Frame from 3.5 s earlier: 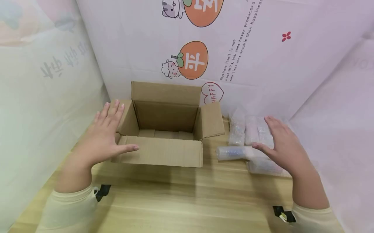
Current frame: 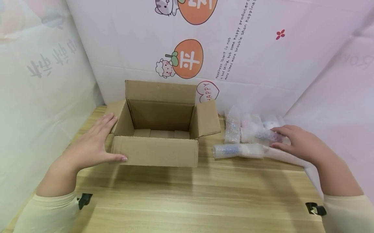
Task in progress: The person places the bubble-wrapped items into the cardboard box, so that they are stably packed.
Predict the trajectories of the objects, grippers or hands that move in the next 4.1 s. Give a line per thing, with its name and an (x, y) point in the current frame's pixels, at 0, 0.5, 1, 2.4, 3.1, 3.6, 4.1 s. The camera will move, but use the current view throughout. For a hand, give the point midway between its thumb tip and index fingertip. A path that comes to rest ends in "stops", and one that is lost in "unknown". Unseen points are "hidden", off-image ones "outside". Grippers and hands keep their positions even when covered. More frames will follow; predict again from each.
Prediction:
bubble-wrapped teal and pink item: (265, 135) (259, 117) (248, 105) (191, 78) (170, 85) (163, 93) (159, 100)
right hand: (275, 138) (269, 123) (257, 112) (202, 83) (180, 88) (171, 95) (166, 102)

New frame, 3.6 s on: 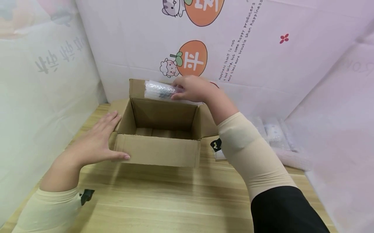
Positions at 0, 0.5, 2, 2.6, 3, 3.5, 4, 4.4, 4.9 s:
bubble-wrapped teal and pink item: (168, 93) (163, 100) (178, 136) stops
bubble-wrapped blue item: (220, 155) (220, 155) (220, 155) (220, 155) (220, 155) (220, 155) (220, 155) (220, 155) (241, 152)
right hand: (175, 94) (170, 102) (173, 95) (204, 91) (227, 92) (248, 106) (254, 124) (251, 138) (247, 148)

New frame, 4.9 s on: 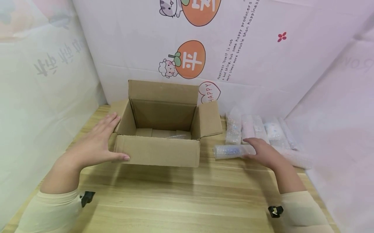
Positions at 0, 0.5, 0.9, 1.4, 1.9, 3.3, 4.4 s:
bubble-wrapped blue item: (238, 151) (237, 151) (236, 154) (234, 153) (239, 140) (242, 98) (188, 90)
right hand: (247, 147) (245, 150) (244, 153) (242, 153) (247, 143) (253, 105) (201, 93)

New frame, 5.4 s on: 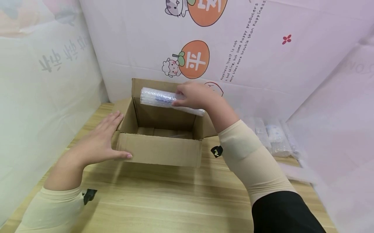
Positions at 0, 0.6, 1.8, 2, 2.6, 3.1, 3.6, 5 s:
bubble-wrapped blue item: (169, 100) (166, 106) (168, 133) stops
bubble-wrapped pale pink item: (294, 173) (294, 173) (294, 173) (294, 173) (294, 173) (294, 173) (294, 173) (284, 165)
right hand: (179, 102) (174, 106) (221, 92) (234, 93) (266, 112) (287, 132) (293, 151) (289, 170)

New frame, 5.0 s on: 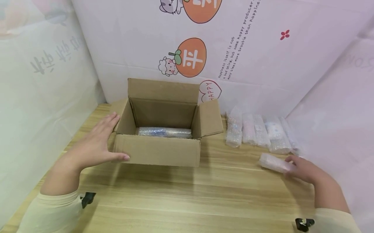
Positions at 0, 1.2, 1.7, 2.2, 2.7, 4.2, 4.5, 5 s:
bubble-wrapped pale pink item: (282, 166) (266, 126) (253, 108) (234, 95) (205, 91) (161, 127) (161, 132) (161, 136)
right hand: (288, 168) (275, 130) (261, 115) (243, 101) (217, 97) (171, 129) (172, 132) (189, 116)

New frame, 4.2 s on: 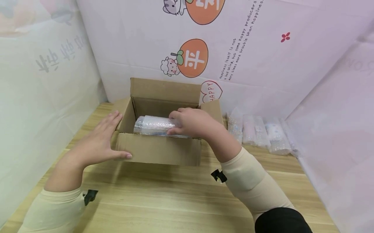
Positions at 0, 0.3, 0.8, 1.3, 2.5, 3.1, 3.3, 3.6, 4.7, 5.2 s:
bubble-wrapped pale pink item: (162, 126) (162, 131) (162, 135) stops
bubble-wrapped multicolored speckled item: (236, 127) (236, 127) (236, 127) (236, 127) (234, 127) (234, 127) (234, 126) (233, 126) (240, 126) (243, 110)
right hand: (173, 128) (173, 131) (191, 115) (238, 96) (241, 121) (237, 129) (237, 131) (238, 130) (250, 128) (257, 117)

